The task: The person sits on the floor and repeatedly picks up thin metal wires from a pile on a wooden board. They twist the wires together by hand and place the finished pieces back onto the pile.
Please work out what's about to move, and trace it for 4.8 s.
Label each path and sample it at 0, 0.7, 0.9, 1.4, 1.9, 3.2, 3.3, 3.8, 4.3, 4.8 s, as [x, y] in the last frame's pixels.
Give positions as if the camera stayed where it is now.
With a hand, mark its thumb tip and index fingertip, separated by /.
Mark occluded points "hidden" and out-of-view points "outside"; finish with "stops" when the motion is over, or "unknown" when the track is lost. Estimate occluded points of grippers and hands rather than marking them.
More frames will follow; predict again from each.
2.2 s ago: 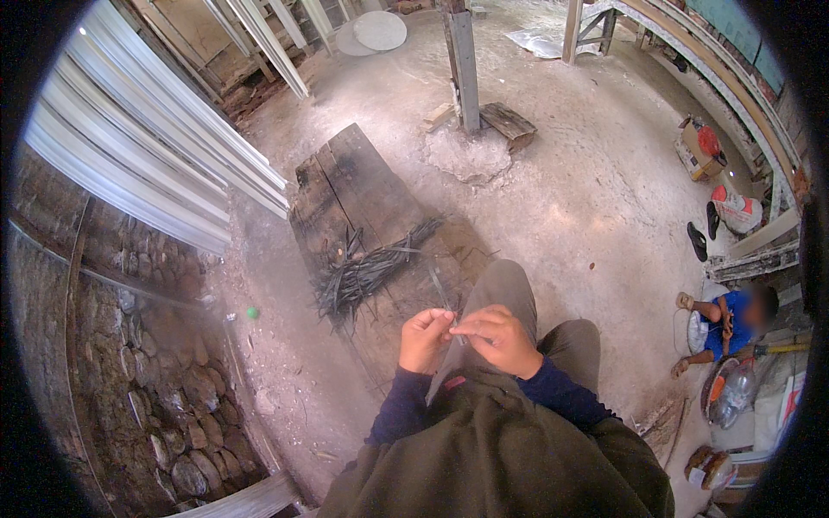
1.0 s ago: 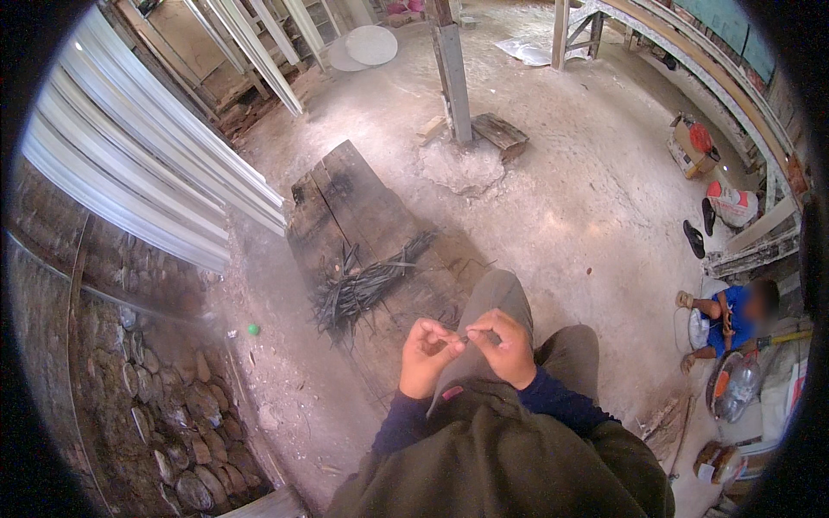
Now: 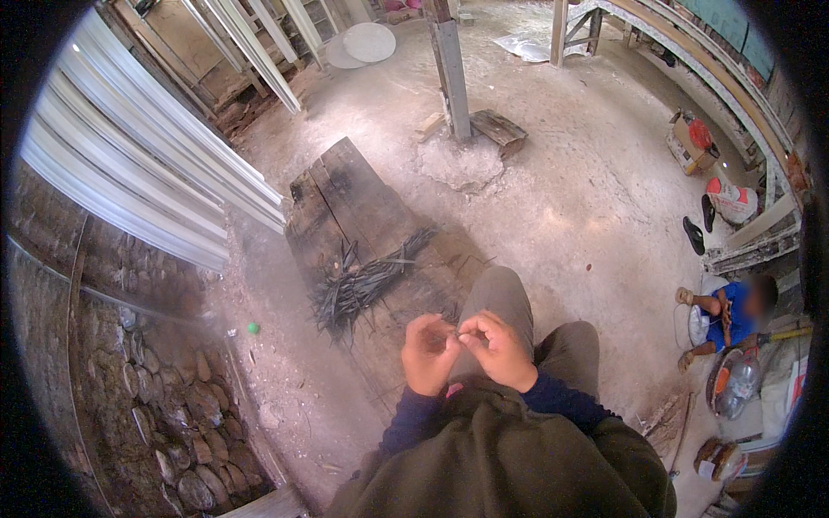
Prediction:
left hand: [457, 338]/[439, 320] [460, 342]/[458, 332] [449, 336]/[445, 333] [422, 328]/[417, 318] [445, 342]/[444, 335] [415, 330]/[410, 331] [407, 323]/[405, 322] [443, 336]/[442, 335] [437, 350]/[429, 349] [436, 329]/[433, 328]
right hand: [467, 334]/[466, 333] [468, 339]/[468, 333] [462, 343]/[475, 335] [463, 345]/[472, 342] [477, 324]/[467, 312] [492, 320]/[488, 313] [476, 351]/[471, 344] [479, 348]/[486, 340] [496, 311]/[495, 304] [485, 352]/[488, 348]

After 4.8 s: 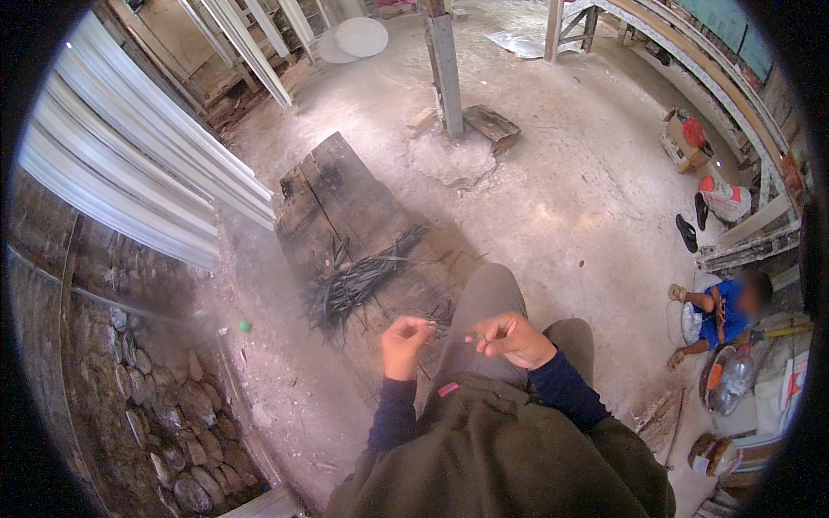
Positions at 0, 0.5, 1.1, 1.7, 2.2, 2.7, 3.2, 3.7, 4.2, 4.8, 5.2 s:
thin dark gray strip: [451, 332] [467, 328] [453, 331] [496, 326] [440, 336] [474, 337] [464, 318] [464, 338] [499, 335] [448, 338] [481, 340]
left hand: [429, 328]/[427, 327] [446, 353]/[437, 352] [432, 329]/[433, 323] [487, 371]/[480, 368] [409, 322]/[404, 322] [459, 350]/[461, 349] [432, 331]/[425, 329] [438, 333]/[438, 331] [489, 379]/[489, 374] [430, 324]/[430, 319] [466, 346]/[473, 348]
right hand: [482, 352]/[484, 348] [491, 306]/[489, 294] [484, 350]/[483, 344] [502, 291]/[499, 282] [477, 355]/[473, 351] [484, 324]/[495, 323] [503, 312]/[503, 309] [497, 355]/[499, 350] [507, 289]/[510, 285] [497, 370]/[498, 366] [495, 330]/[503, 327]

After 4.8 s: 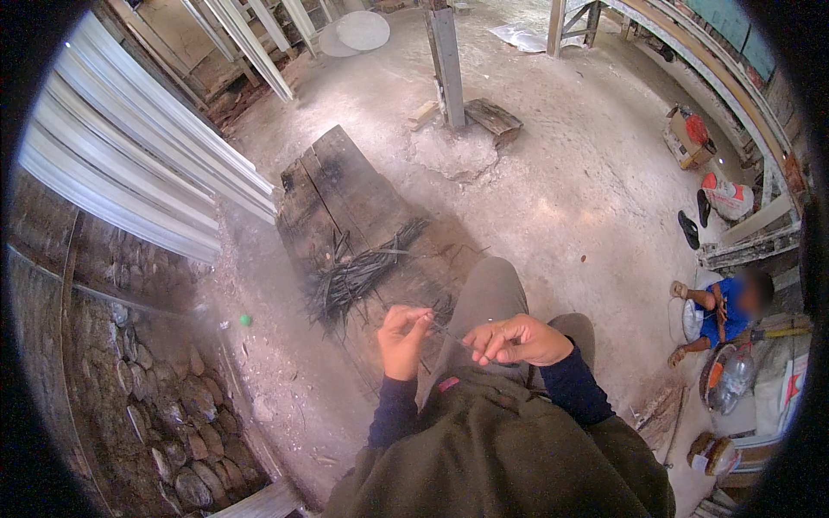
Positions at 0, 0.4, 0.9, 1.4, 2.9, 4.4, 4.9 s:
thin dark gray strip: [448, 333] [482, 335] [492, 327] [430, 347] [412, 339] hidden hidden
thin dark gray strip: hidden hidden hidden hidden hidden [360, 280] [390, 292]
left hand: [430, 319]/[430, 313] [466, 341]/[473, 343] [484, 369]/[484, 366] [416, 312]/[414, 308] [380, 316]/[383, 314] [346, 290]/[344, 284] [372, 305]/[373, 298]
right hand: [498, 366]/[499, 362] [497, 325]/[504, 322] [501, 290]/[496, 285] [477, 380]/[461, 382] [439, 361]/[445, 359] [431, 311]/[418, 309] [423, 282]/[430, 253]

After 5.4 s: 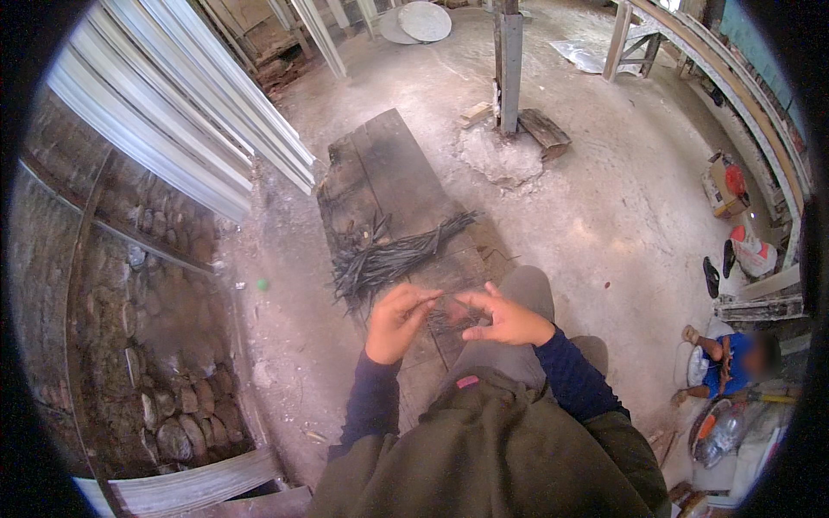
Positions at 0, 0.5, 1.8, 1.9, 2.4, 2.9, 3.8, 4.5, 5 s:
thin dark gray strip: [448, 299] [500, 301] [471, 309] [463, 291] [470, 322] [481, 299] [490, 324] [484, 328] [482, 326]
left hand: [426, 303]/[433, 292] [374, 303]/[376, 295] [472, 320]/[474, 317] [471, 318]/[473, 318] [462, 314]/[463, 315] [474, 323]/[468, 323] [490, 339]/[480, 311] [479, 346]/[470, 313] [475, 346]/[461, 311]
right hand: [463, 325]/[465, 316] [584, 297]/[575, 307] [483, 326]/[484, 320] [483, 327]/[484, 322] [481, 339]/[475, 331] [495, 320]/[493, 313] [500, 320]/[496, 319] [492, 331]/[492, 326] [494, 333]/[491, 325]

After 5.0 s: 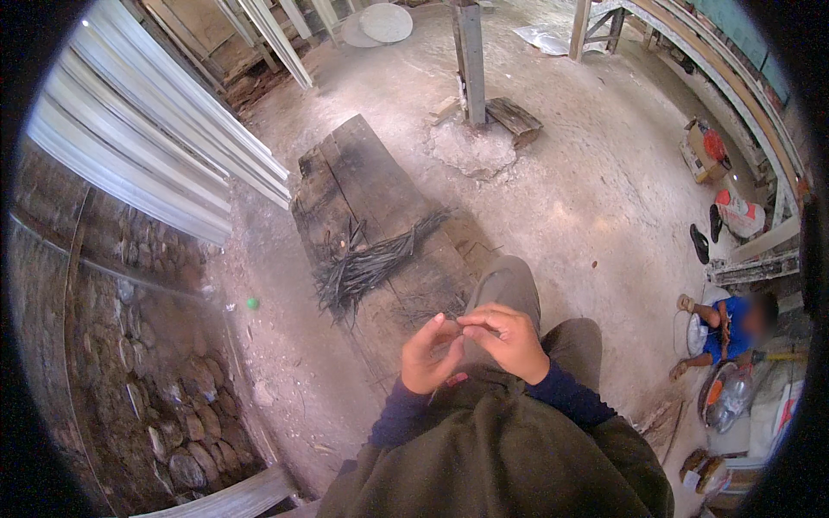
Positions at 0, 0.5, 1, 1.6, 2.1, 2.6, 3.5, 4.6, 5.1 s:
thin dark gray strip: [460, 324] [465, 320] [475, 326] [479, 327] [455, 336] [459, 329] [471, 332] [507, 332] [439, 356]
left hand: [457, 343]/[437, 311] [462, 323]/[423, 301] [467, 330]/[466, 320] [470, 345]/[470, 335] [446, 328]/[444, 325] [463, 335]/[465, 318] [475, 341]/[469, 310] [476, 370]/[472, 362] [429, 303]/[426, 301]
right hand: [473, 330]/[468, 321] [470, 322]/[470, 319] [484, 321]/[479, 321] [483, 339]/[484, 335] [469, 344]/[465, 339] [473, 334]/[483, 323] [478, 329]/[475, 315] [522, 300]/[522, 279] [485, 388]/[480, 384]

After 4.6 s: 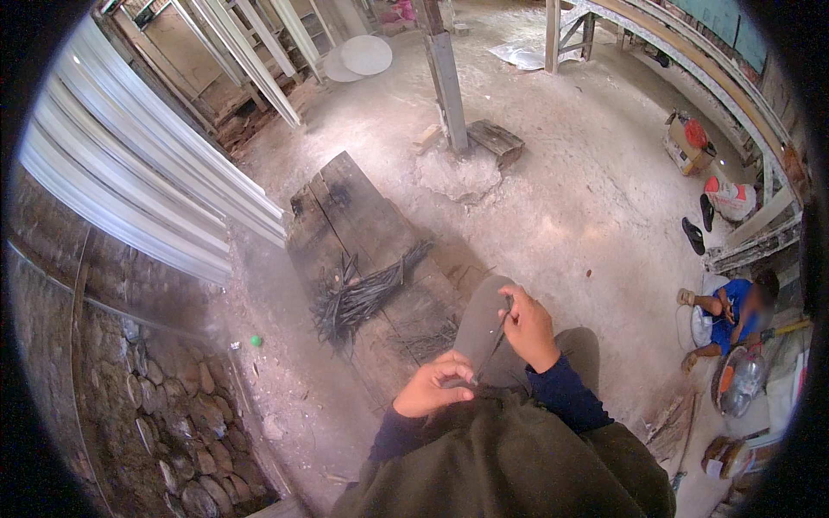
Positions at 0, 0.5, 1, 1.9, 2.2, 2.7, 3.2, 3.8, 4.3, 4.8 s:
thin dark gray strip: [492, 348] [428, 376] [483, 350] [459, 345] [496, 354] [423, 371] [500, 353] [435, 369] [496, 357] [429, 364]
left hand: [465, 386]/[460, 379] [418, 328]/[415, 326] [471, 386]/[473, 382] [441, 348]/[439, 348] [475, 401]/[469, 398] [408, 332]/[407, 332] [485, 393]/[485, 394] [413, 333]/[410, 336] [482, 406]/[473, 401] [408, 332]/[403, 334]
right hand: [506, 317]/[504, 297] [471, 402]/[467, 399] [494, 327]/[497, 321] [482, 364]/[487, 356] [502, 314]/[506, 310] [472, 400]/[467, 397] [498, 318]/[498, 313] [477, 402]/[471, 400] [493, 321]/[496, 315] [472, 398]/[461, 393]

